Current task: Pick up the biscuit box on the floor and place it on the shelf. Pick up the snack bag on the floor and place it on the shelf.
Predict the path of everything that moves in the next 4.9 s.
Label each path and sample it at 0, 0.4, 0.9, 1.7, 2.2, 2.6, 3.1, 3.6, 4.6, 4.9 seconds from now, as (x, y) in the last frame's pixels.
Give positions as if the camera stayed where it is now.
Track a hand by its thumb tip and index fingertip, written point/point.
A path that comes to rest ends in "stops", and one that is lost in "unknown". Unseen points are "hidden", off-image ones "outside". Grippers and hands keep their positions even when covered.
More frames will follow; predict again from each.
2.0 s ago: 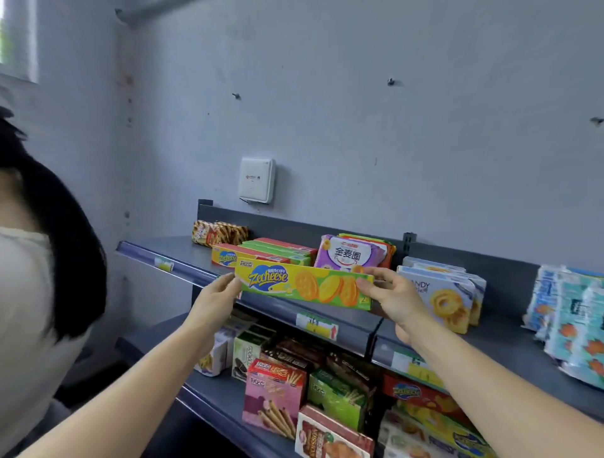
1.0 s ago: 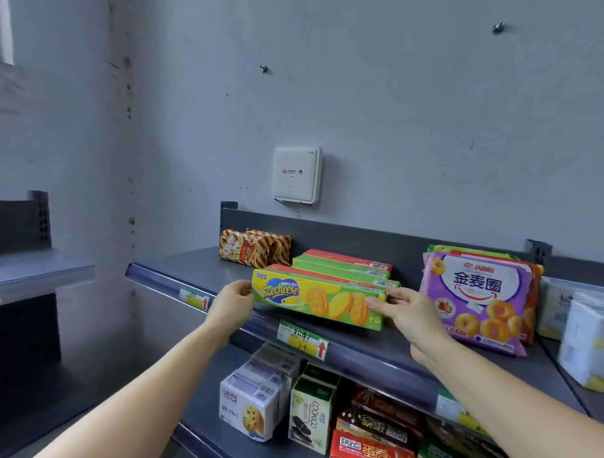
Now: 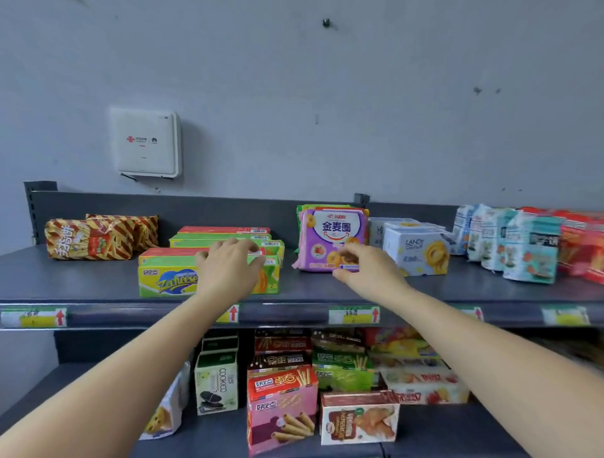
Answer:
left hand: (262, 252)/(258, 245) (456, 311)/(448, 288) outside unknown
right hand: (333, 269)/(337, 251) (543, 341)/(534, 314) outside unknown

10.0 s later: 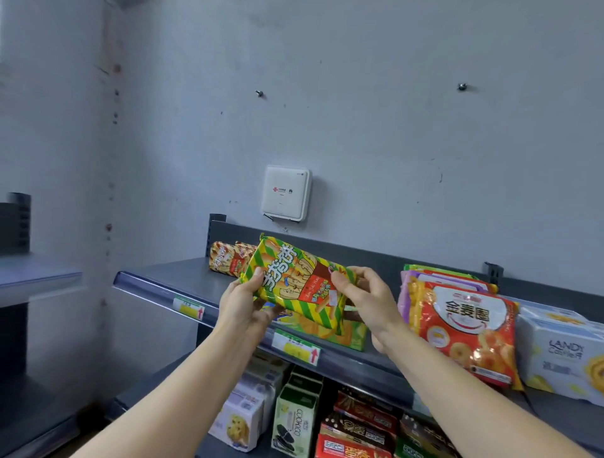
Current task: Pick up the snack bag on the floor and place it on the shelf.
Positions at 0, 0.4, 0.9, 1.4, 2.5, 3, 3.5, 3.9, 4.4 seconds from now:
green and yellow Zecheese biscuit box: (326, 331) (326, 331) (326, 331) (326, 331) (326, 331) (326, 331) (326, 331) (326, 331) (315, 321)
green and yellow striped snack bag: (298, 282) (231, 265) (224, 251) (226, 267) (222, 262) (228, 265) stops
left hand: (268, 272)/(265, 276) (201, 258)/(204, 253) (204, 242)/(206, 238) (215, 264)/(211, 257) (212, 272)/(228, 245) (214, 275)/(234, 255) (245, 222)/(246, 212) (296, 254)/(294, 258) (283, 258)/(284, 278)
right hand: (331, 273)/(340, 273) (255, 260)/(270, 253) (243, 251)/(252, 238) (244, 268)/(258, 255) (241, 231)/(248, 254) (263, 239)/(254, 257) (302, 226)/(317, 243) (361, 264)/(368, 284) (360, 275)/(348, 294)

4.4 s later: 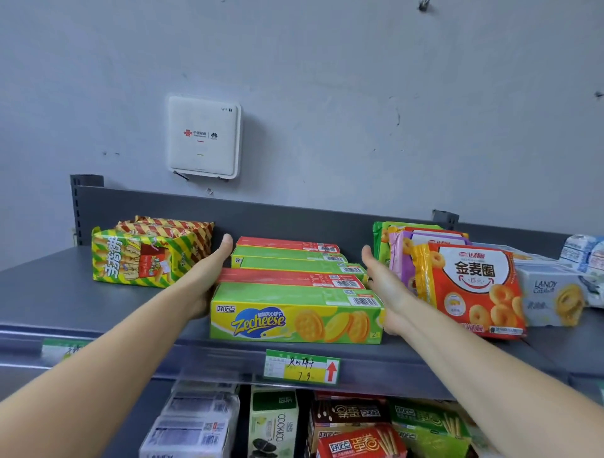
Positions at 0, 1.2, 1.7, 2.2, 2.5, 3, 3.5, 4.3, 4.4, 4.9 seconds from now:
orange ring-biscuit snack bag: (474, 289) (474, 289) (474, 289) (474, 289) (474, 289) (474, 289) (474, 289) (460, 286) (461, 286) (454, 284)
left hand: (239, 239)/(245, 267) (250, 216)/(256, 252) (255, 219)/(265, 253) (226, 231)/(248, 279) (238, 228)/(262, 271) (253, 213)/(251, 251) (375, 208)/(345, 213) (449, 307)/(420, 264) (450, 308)/(422, 266) (447, 288)/(438, 269)
right hand: (357, 248)/(346, 275) (352, 227)/(338, 257) (352, 228)/(339, 257) (359, 243)/(334, 273) (367, 245)/(341, 277) (361, 239)/(351, 259) (468, 213)/(470, 221) (467, 293)/(479, 271) (463, 286)/(472, 266) (493, 232)/(455, 249)

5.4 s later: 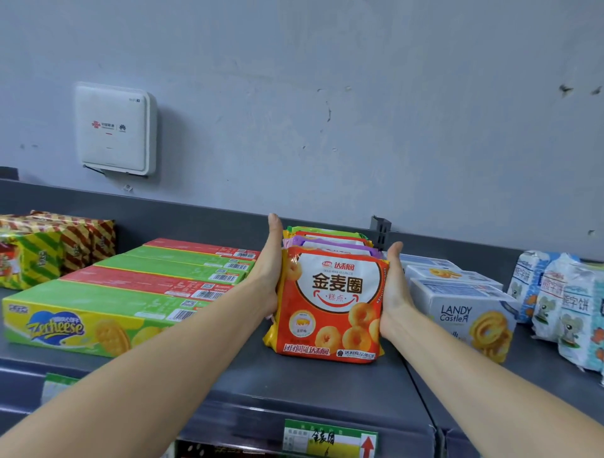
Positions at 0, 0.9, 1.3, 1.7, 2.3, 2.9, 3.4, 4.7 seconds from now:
orange ring-biscuit snack bag: (329, 304) (304, 296) stops
left hand: (278, 215)/(314, 256) (355, 176)/(342, 182) (449, 220)/(420, 219) (452, 255)/(403, 246) (395, 245)/(424, 273) (407, 244)/(447, 285) (402, 242)/(431, 277) outside
right hand: (395, 241)/(347, 260) (529, 206)/(485, 218) (526, 248)/(493, 265) (508, 260)/(470, 284) (502, 259)/(476, 281) (508, 261)/(454, 277) (507, 260)/(448, 281) outside

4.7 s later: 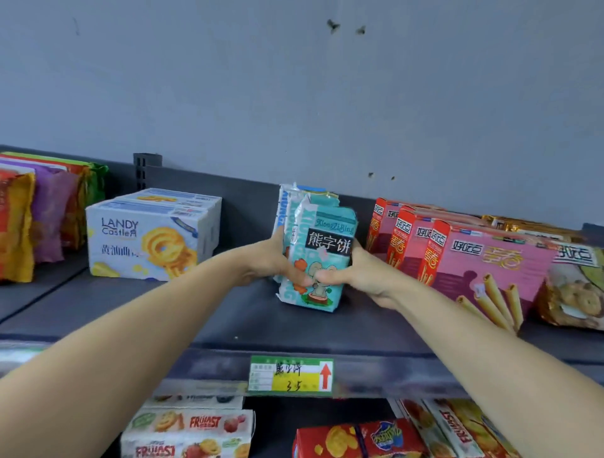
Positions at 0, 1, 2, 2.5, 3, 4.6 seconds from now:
teal koala biscuit bag: (319, 260) (317, 256) (309, 255) (301, 254) stops
left hand: (309, 296)/(316, 243) (273, 195)/(317, 226) (267, 188)/(305, 217) (267, 199)/(307, 231) (258, 149)/(260, 178) (487, 284)/(442, 244)
right hand: (318, 285)/(322, 241) (361, 204)/(316, 220) (329, 211)/(306, 226) (336, 212)/(292, 227) (357, 183)/(328, 201) (552, 221)/(482, 230)

